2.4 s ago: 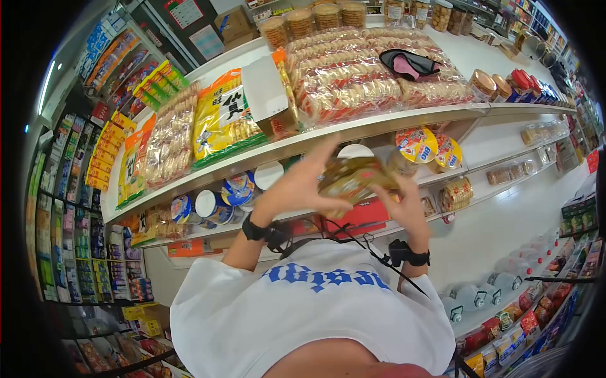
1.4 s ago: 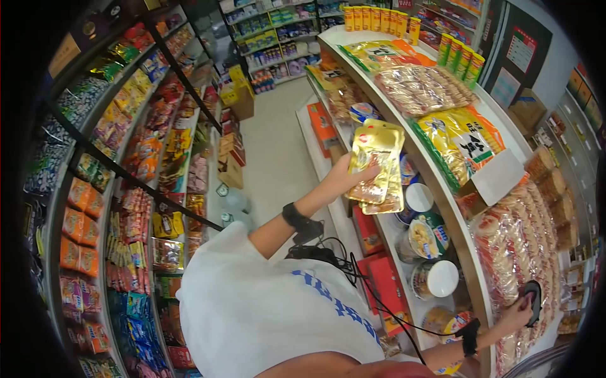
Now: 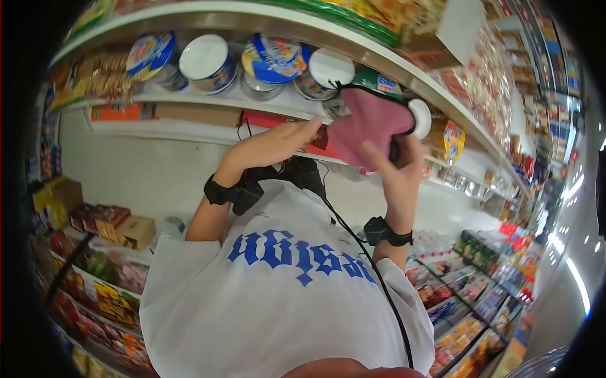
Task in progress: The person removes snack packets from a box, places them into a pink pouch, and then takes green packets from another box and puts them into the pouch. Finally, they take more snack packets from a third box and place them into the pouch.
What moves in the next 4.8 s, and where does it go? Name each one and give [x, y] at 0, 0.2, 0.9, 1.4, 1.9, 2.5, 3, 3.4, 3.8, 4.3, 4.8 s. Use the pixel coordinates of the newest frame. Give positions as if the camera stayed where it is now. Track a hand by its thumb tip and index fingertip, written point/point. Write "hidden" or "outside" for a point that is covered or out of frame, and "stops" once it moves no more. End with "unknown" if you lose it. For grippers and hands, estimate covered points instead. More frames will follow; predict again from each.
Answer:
pink and gray cloth pouch: [369, 128] [237, 116] [205, 122] [271, 138] [319, 134] [392, 133] [439, 139] [454, 148] [471, 172] [475, 152] [376, 217]
single gold snack packet: hidden hidden hidden hidden hidden hidden outside outside outside [460, 77] [335, 104]
left hand: [315, 117]/[321, 133] [239, 88]/[278, 85] [245, 94]/[245, 76] [286, 118]/[306, 108] [304, 129]/[310, 113] outside/[428, 373] [469, 357]/[478, 337] [517, 263]/[514, 247] [380, 12]/[396, 3] [427, 103]/[439, 94] [324, 111]/[281, 61]
right hand: [366, 147]/[376, 124] [289, 171]/[272, 157] [275, 171]/[245, 151] [310, 135]/[305, 112] [341, 137]/[347, 104] [398, 136]/[406, 123] [429, 139]/[436, 126] [451, 151]/[451, 140] [466, 171]/[463, 161] [443, 125]/[427, 105] [326, 131]/[318, 115]

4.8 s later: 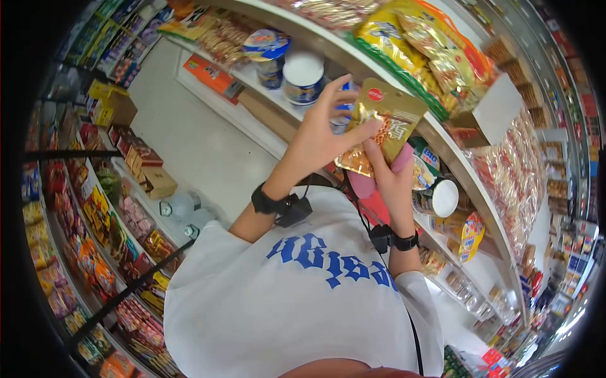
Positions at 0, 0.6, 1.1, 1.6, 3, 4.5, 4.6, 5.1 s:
pink and gray cloth pouch: [381, 168] [299, 102] [336, 117] [442, 188] [425, 234] [445, 248] [452, 238] [445, 241]
single gold snack packet: [381, 126] [339, 119] [307, 116] [388, 195] [402, 217] [436, 220] [442, 223] [447, 226]
left hand: [372, 124]/[359, 86] [279, 73]/[323, 66] [290, 79]/[324, 74] [391, 166]/[403, 161] [424, 222]/[425, 194] [435, 241]/[437, 228] [439, 239]/[435, 233] [447, 234]/[441, 226]
right hand: [368, 143]/[367, 134] [287, 119]/[295, 76] [336, 124]/[336, 99] [434, 206]/[452, 194] [421, 237]/[412, 215] [419, 262]/[455, 237] [438, 243]/[458, 221] [434, 238]/[437, 230]

